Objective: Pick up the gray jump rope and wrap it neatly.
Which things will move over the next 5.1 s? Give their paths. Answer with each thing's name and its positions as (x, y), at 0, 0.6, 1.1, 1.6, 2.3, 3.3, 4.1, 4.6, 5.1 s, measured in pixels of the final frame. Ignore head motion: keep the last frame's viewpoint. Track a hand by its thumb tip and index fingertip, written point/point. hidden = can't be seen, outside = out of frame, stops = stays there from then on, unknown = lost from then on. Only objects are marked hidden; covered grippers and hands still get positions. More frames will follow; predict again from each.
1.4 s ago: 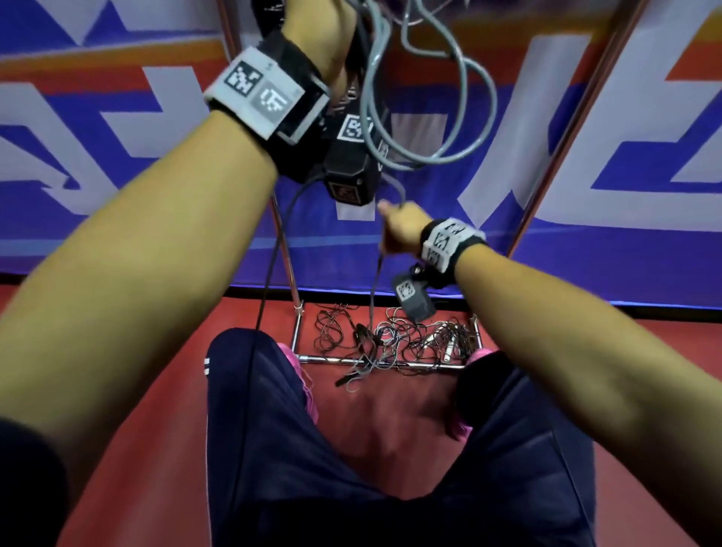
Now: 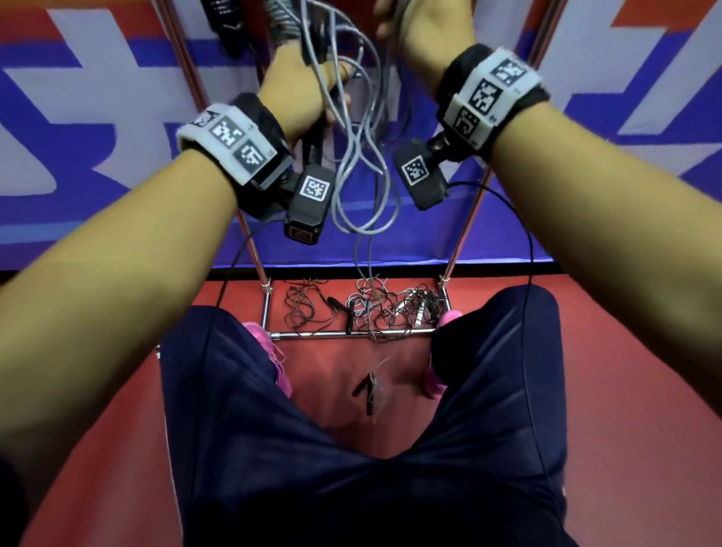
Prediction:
gray jump rope with black handles: (344, 113) (294, 238) (290, 235) (313, 152) (341, 154) (346, 128) (350, 104) (312, 45) (353, 53)
left hand: (345, 70)/(343, 81) (268, 207)/(261, 209) (289, 202)/(291, 212) (294, 83)/(293, 102) (357, 165)/(351, 184) (371, 119)/(366, 141) (363, 84)/(367, 107) outside (378, 81)/(378, 117)
right hand: (385, 23)/(380, 46) (334, 213)/(340, 226) (330, 254)/(336, 242) (337, 224)/(344, 241) (362, 86)/(359, 96) (382, 176)/(371, 152) (399, 10)/(398, 12) (364, 189)/(370, 209) outside

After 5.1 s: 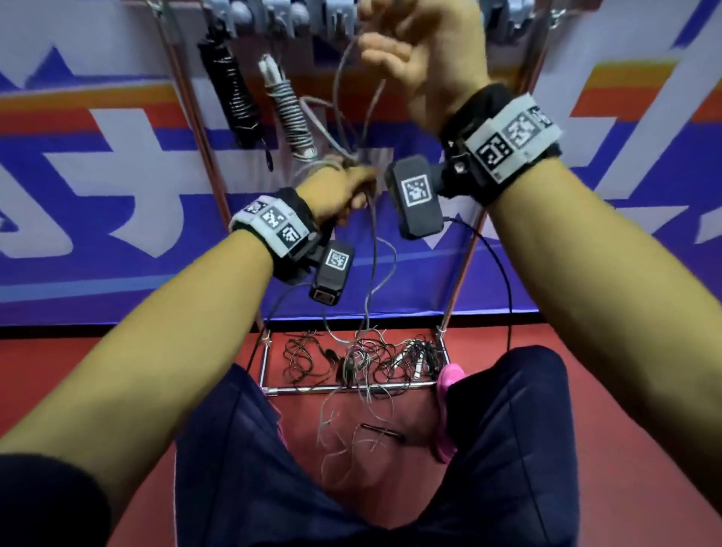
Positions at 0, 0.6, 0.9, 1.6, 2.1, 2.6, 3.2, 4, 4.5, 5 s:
gray jump rope with black handles: (350, 158) (320, 109) (319, 139) (343, 148) (329, 122) (309, 127) (339, 262) (347, 323) (354, 321) (363, 321)
left hand: (371, 172)/(372, 203) (332, 41)/(343, 78) (337, 121)/(336, 146) (342, 125)/(349, 157) (326, 85)/(335, 111) (311, 102)/(320, 127) (348, 238)/(329, 270) (357, 306)/(369, 294) (349, 342)/(364, 310) (368, 333)/(362, 343)
right hand: (393, 26)/(387, 25) (382, 165)/(371, 180) (393, 140)/(386, 153) (419, 202)/(429, 178) (330, 343)/(329, 329) (320, 309)/(329, 313) (370, 216)/(376, 234) (354, 291)/(355, 302) (369, 322)/(364, 298) (380, 304)/(369, 306)

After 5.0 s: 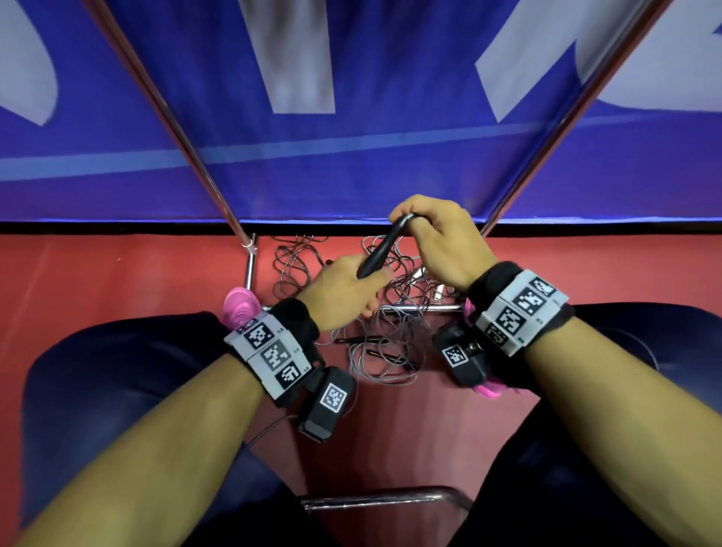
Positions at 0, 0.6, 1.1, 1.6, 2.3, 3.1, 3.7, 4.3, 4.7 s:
gray jump rope with black handles: (381, 250) (382, 250) (333, 187) (331, 189) (303, 181) (404, 262) (350, 188) (373, 213) (372, 241)
left hand: (389, 270)/(378, 284) (390, 266)/(371, 279) (346, 178)/(346, 196) (339, 159)/(348, 182) (324, 173)/(317, 200) (411, 267)/(371, 290) (337, 154)/(351, 218) (340, 192)/(328, 229) (342, 227)/(333, 245)
right hand: (412, 222)/(393, 226) (414, 203)/(396, 208) (386, 208)/(387, 244) (389, 204)/(388, 239) (358, 283)/(386, 299) (401, 235)/(407, 229) (354, 229)/(371, 249) (345, 265)/(349, 271) (349, 289)/(359, 291)

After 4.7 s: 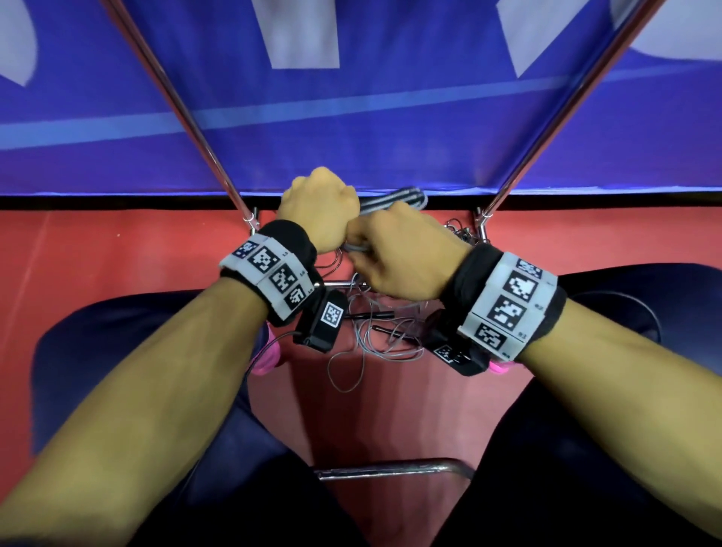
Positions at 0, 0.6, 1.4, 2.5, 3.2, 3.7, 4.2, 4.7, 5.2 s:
gray jump rope with black handles: (381, 205) (417, 235) (398, 247) (381, 148) (375, 185) (403, 240) (392, 181) (382, 172) (384, 183)
left hand: (349, 192)/(339, 211) (411, 186)/(357, 230) (409, 243)/(344, 248) (339, 156)/(350, 169) (332, 153)/(322, 184) (389, 189)/(359, 221) (371, 152)/(347, 201) (332, 166)/(335, 187) (345, 162)/(326, 197)
right hand: (357, 256)/(368, 258) (400, 208)/(440, 205) (406, 213)/(435, 202) (342, 191)/(372, 215) (357, 243)/(364, 241) (394, 218)/(419, 216) (381, 196)/(371, 207) (351, 196)/(354, 213) (346, 211)/(352, 245)

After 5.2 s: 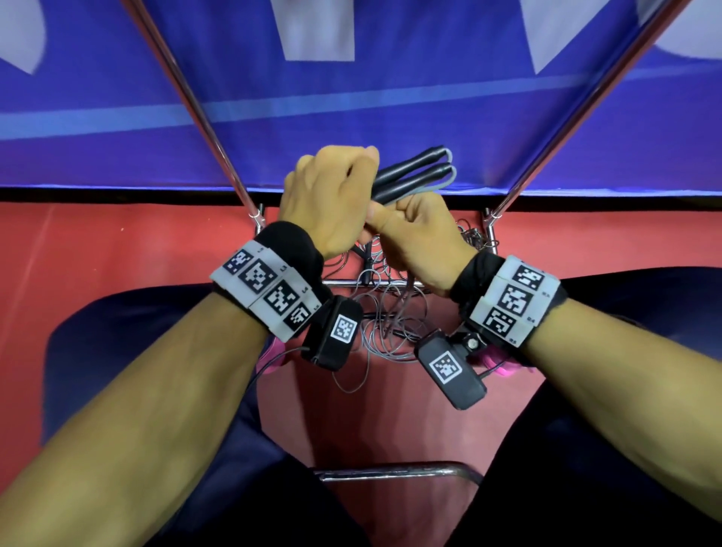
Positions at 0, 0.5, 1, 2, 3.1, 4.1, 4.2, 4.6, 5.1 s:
gray jump rope with black handles: (404, 178) (391, 165) (385, 209) (428, 188) (394, 163) (402, 237) (409, 234) (423, 230) (408, 159)
left hand: (363, 155)/(344, 192) (347, 131)/(327, 182) (369, 177)/(346, 199) (428, 178)/(367, 215) (361, 128)/(329, 182) (389, 189)/(356, 219) (394, 182)/(353, 214) (440, 231)/(385, 234) (368, 157)/(374, 154)
right hand: (363, 207)/(369, 241) (359, 213)/(366, 232) (389, 237)/(390, 244) (402, 195)/(409, 206) (356, 193)/(370, 238) (402, 229)/(420, 223) (414, 218)/(434, 214) (403, 201)/(415, 208) (397, 186)/(400, 204)

